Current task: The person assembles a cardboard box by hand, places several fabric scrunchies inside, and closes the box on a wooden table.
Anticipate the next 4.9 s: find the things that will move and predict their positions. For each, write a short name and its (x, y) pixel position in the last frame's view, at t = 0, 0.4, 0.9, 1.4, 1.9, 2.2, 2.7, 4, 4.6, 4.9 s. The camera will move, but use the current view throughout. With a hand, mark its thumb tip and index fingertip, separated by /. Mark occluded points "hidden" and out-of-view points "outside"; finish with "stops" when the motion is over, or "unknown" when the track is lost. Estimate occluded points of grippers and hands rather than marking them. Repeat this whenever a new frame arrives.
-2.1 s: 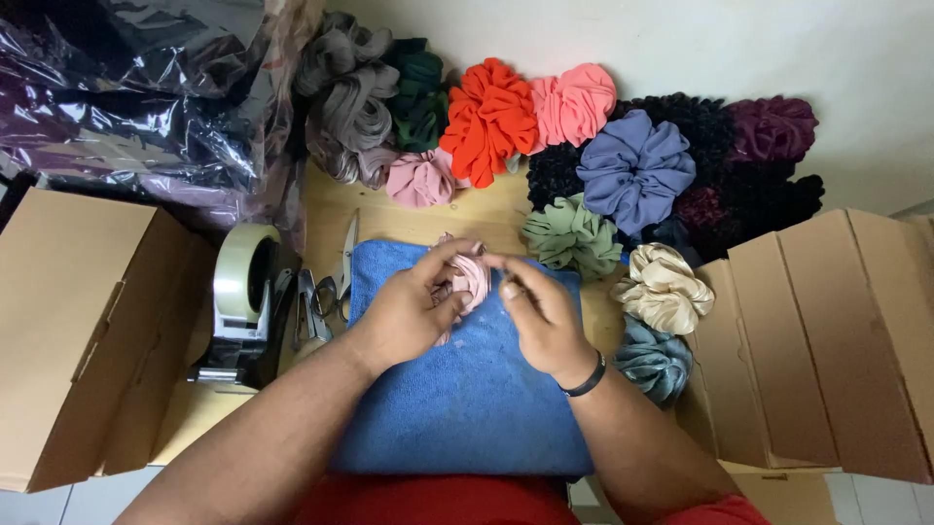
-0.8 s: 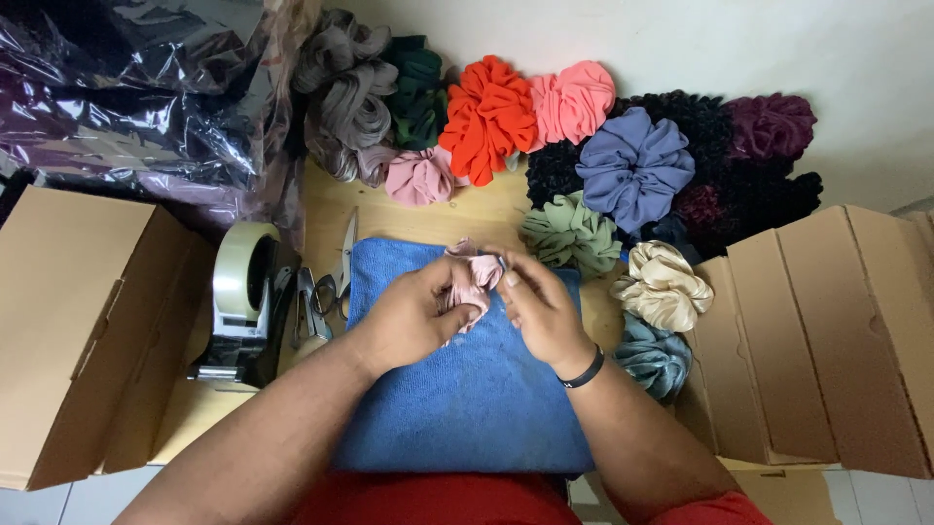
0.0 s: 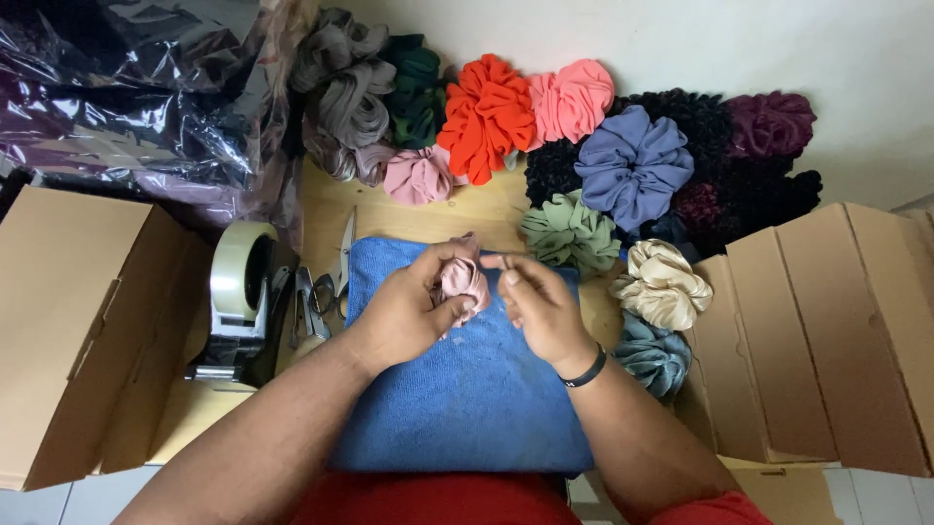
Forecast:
pale pink satin scrunchie: (461, 281) (466, 291) (472, 295) (472, 291) (466, 295) (469, 291) (467, 288) (474, 271) (473, 279) (462, 260)
left hand: (477, 299)/(474, 247) (474, 302)/(470, 286) (474, 326)/(472, 265) (481, 299)/(471, 303) (483, 304)/(479, 253) (484, 307)/(488, 251) (469, 302)/(470, 234) (488, 335)/(490, 277) (472, 314)/(477, 237) (477, 304)/(485, 279)
right hand: (510, 275)/(488, 264) (507, 283)/(488, 274) (490, 287)/(485, 273) (520, 276)/(497, 273) (497, 284)/(477, 274) (483, 300)/(483, 310) (509, 287)/(498, 258) (488, 290)/(486, 283) (487, 286)/(498, 245) (483, 296)/(485, 285)

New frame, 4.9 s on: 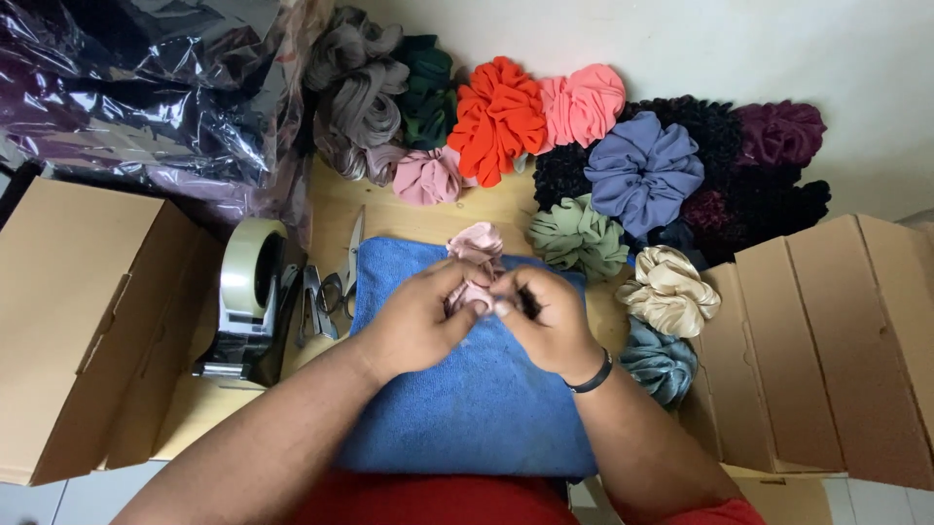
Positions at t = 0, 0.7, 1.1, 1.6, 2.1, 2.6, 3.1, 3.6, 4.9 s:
pale pink satin scrunchie: (473, 262) (482, 292) (480, 279) (477, 289) (480, 284) (484, 282) (491, 290) (479, 296) (478, 287)
small dark thread snips: (524, 302) (527, 291) (524, 296) (520, 301) (531, 289) (540, 278) (551, 270) (525, 308) hidden
left hand: (487, 307)/(495, 283) (490, 324)/(500, 261) (490, 309)/(481, 307) (488, 310)/(488, 260) (492, 307)/(481, 307) (495, 311)/(481, 306) (486, 307)/(482, 304) (490, 307)/(506, 262) (482, 310)/(475, 286)
right hand: (492, 299)/(495, 288) (505, 283)/(506, 289) (508, 288)/(493, 288) (496, 296)/(494, 289) (508, 286)/(489, 290) (521, 273)/(518, 274) (535, 267)/(535, 270) (491, 308)/(491, 293) (527, 278)/(502, 280)

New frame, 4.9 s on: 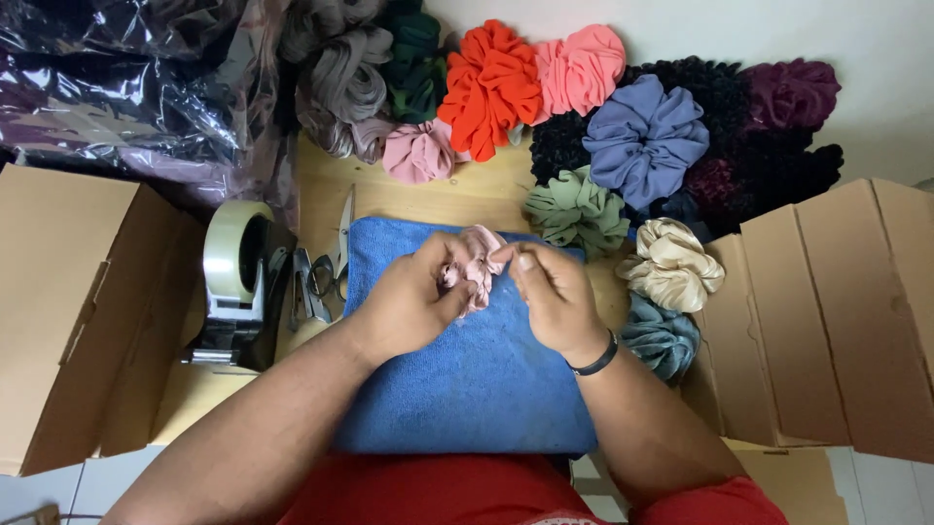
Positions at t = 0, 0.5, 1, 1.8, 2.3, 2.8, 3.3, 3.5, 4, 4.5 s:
pale pink satin scrunchie: (471, 267) (470, 262) (481, 272) (480, 264) (476, 276) (473, 284) (472, 271) (475, 275) (466, 282) (473, 286)
small dark thread snips: hidden (505, 295) (519, 275) (532, 244) (515, 269) (516, 283) (534, 259) (540, 249) (530, 265) (519, 280)
left hand: (477, 291)/(468, 266) (470, 288)/(476, 237) (488, 302)/(488, 295) (470, 289)/(472, 291) (471, 283)/(481, 233) (472, 297)/(478, 218) (482, 283)/(480, 277) (476, 293)/(478, 225) (478, 278)/(479, 278) (474, 306)/(479, 231)
right hand: (522, 256)/(497, 259) (474, 291)/(471, 291) (496, 267)/(487, 250) (518, 256)/(508, 243) (492, 276)/(485, 266) (482, 276)/(479, 275) (500, 270)/(481, 278) (519, 258)/(510, 231) (510, 262)/(505, 300) (492, 270)/(485, 269)

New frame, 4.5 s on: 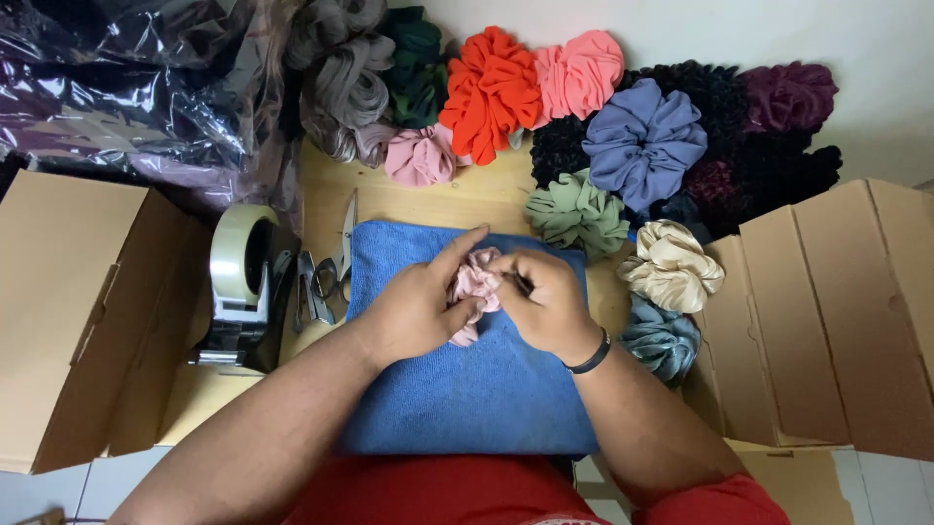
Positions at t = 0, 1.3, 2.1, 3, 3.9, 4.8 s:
pale pink satin scrunchie: (474, 287) (475, 284) (480, 267) (473, 276) (475, 264) (484, 264)
small dark thread snips: (520, 281) (525, 267) (529, 253) (519, 278) hidden (546, 250)
left hand: (475, 308)/(480, 233) (479, 299)/(486, 261) (474, 299)/(476, 266) (479, 287)/(489, 246) (483, 286)/(483, 279) (478, 293)/(479, 282)
right hand: (493, 272)/(486, 271) (503, 259)/(499, 267) (498, 262)/(501, 238) (488, 281)/(492, 253) (532, 253)/(507, 256) (524, 256)/(523, 228)

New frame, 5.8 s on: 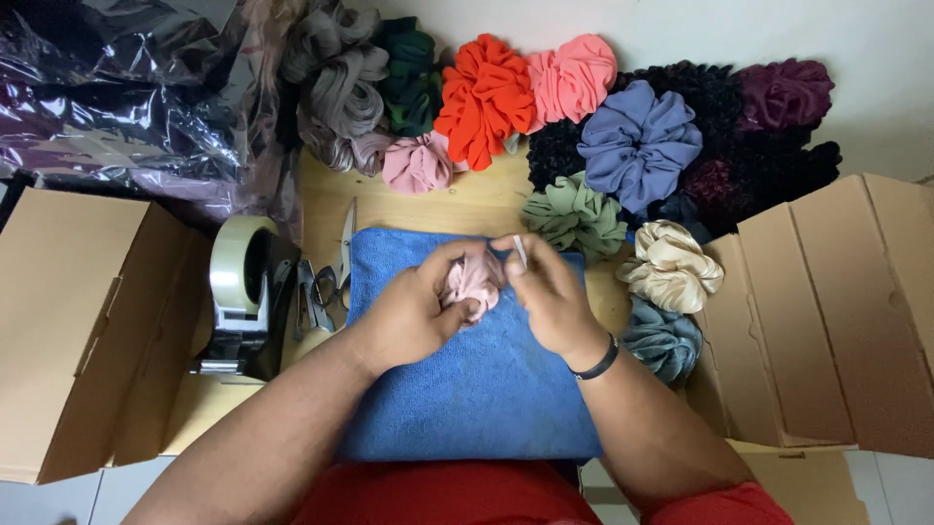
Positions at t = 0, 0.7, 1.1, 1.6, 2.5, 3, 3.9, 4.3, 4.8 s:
small dark thread snips: (521, 252) (525, 272) (506, 296) (515, 267) (523, 265) hidden hidden (525, 262) (538, 278)
left hand: (480, 307)/(482, 248) (480, 300)/(481, 293) (472, 296)/(494, 258) (486, 305)/(497, 300) (488, 311)/(502, 309) (461, 307)/(484, 255) (479, 303)/(505, 251) (474, 312)/(487, 242) (472, 294)/(496, 252)
right hand: (515, 263)/(499, 254) (496, 270)/(499, 246) (484, 285)/(481, 292) (489, 271)/(488, 243) (500, 263)/(495, 255) (501, 267)/(478, 285) (483, 294)/(481, 313) (505, 264)/(497, 267) (506, 276)/(500, 272)

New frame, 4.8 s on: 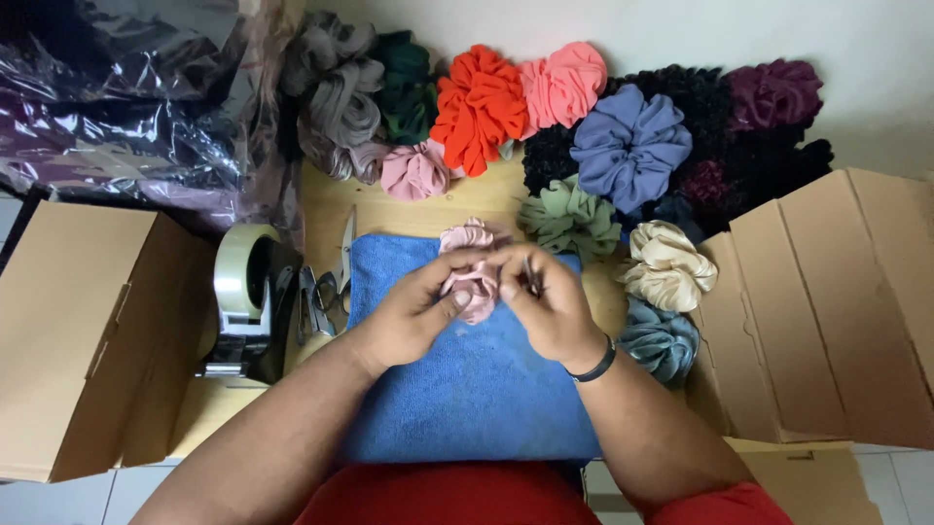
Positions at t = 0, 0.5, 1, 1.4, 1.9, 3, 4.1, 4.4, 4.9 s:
pale pink satin scrunchie: (470, 276) (469, 280) (469, 269) (464, 269) (466, 269) (478, 285) (473, 297) (463, 303) (468, 282)
small dark thread snips: (531, 279) (509, 293) (518, 277) (528, 261) hidden (518, 249) (542, 263) (506, 292) (524, 271)
left hand: (467, 296)/(490, 255) (470, 301)/(488, 268) (475, 297)/(476, 239) (459, 296)/(475, 249) (464, 303)/(478, 224) (473, 333)/(465, 227) (474, 306)/(485, 254) (473, 300)/(476, 243) (461, 282)/(461, 257)
right hand: (500, 277)/(493, 274) (481, 288)/(474, 285) (490, 275)/(490, 228) (508, 256)/(502, 255) (471, 310)/(467, 318) (499, 261)/(499, 272) (512, 258)/(510, 251) (480, 289)/(479, 280) (498, 258)/(506, 266)

